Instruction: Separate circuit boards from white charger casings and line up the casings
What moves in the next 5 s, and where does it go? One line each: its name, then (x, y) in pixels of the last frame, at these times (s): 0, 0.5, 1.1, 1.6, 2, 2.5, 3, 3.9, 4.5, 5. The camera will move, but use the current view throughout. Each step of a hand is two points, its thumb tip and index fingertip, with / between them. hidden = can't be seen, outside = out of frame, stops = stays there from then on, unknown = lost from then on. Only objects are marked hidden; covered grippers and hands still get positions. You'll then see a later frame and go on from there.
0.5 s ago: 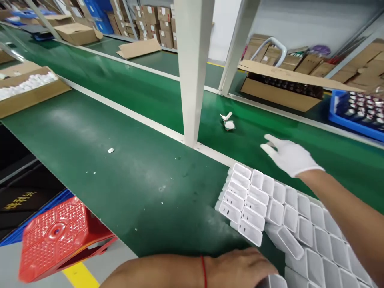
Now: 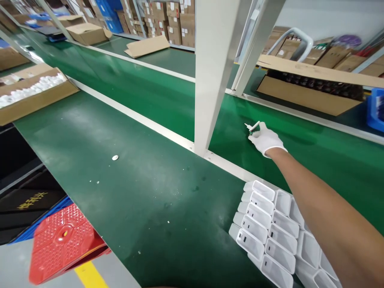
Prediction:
green circuit board with plug: (253, 130) (324, 172) hidden hidden hidden hidden hidden hidden hidden hidden
right hand: (249, 134)/(255, 129) (278, 148)/(283, 150) unknown

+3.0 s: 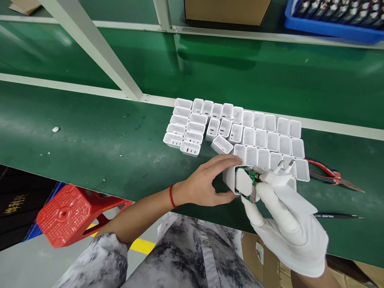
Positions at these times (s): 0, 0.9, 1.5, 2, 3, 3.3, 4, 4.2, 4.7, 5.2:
green circuit board with plug: (247, 182) (242, 182) (240, 176) (238, 180) (254, 178) (254, 179) (248, 165) (255, 162) (261, 144) (266, 127)
white charger casing: (233, 179) (232, 179) (233, 181) (244, 182) (257, 176) (256, 176) (260, 177) (263, 185) (269, 167) (274, 151)
white charger casing: hidden hidden hidden hidden hidden hidden (228, 189) (228, 189) (226, 181) (222, 176)
left hand: (239, 194)/(250, 163) (238, 195)/(246, 163) (234, 192)/(242, 164) (242, 203)/(246, 166) (265, 205)/(259, 174) (268, 202)/(259, 176) (265, 179)/(238, 161) (274, 174)/(251, 162) (236, 153)/(228, 164) (226, 169)/(224, 164)
right hand: (251, 193)/(261, 182) (248, 192)/(258, 178) (241, 194)/(229, 176) (251, 190)/(256, 161) (256, 173)/(253, 149) (261, 171)/(256, 149) (252, 185)/(245, 152) (270, 175)/(244, 150) unknown

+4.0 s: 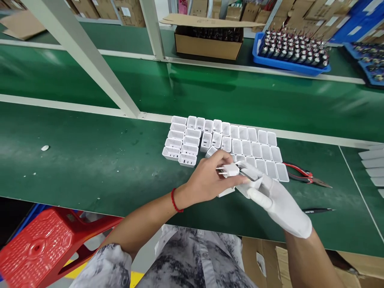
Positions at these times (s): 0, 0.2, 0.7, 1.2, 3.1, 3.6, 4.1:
green circuit board with plug: (239, 170) (245, 168) (248, 153) (251, 139) (254, 115) (246, 106) (256, 108)
white charger casing: (250, 181) (253, 188) (256, 172) (258, 158) (252, 126) (246, 112) (257, 114)
white charger casing: (226, 191) (226, 191) (222, 185) (219, 182) (217, 183) (223, 186) (223, 186)
left hand: (252, 180)/(231, 167) (259, 175)/(241, 168) (228, 161)/(223, 172) (221, 176)/(219, 172) (221, 184)/(220, 168) (221, 189)/(222, 178) (219, 190)/(223, 175)
right hand: (244, 187)/(236, 160) (256, 176)/(234, 159) unknown

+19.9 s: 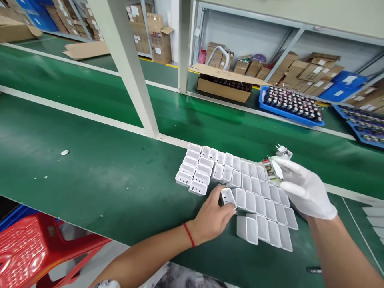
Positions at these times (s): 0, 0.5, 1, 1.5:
green circuit board with plug: (272, 169) (280, 239) (293, 243) (276, 247)
white charger casing: (228, 198) (245, 220) (237, 225) (240, 226)
left hand: (232, 212)/(233, 210) (251, 236)/(250, 203) (261, 257)/(241, 223) (250, 256)/(252, 209)
right hand: (272, 178)/(270, 160) (284, 239)/(289, 224) (287, 247)/(309, 221) (276, 245)/(287, 231)

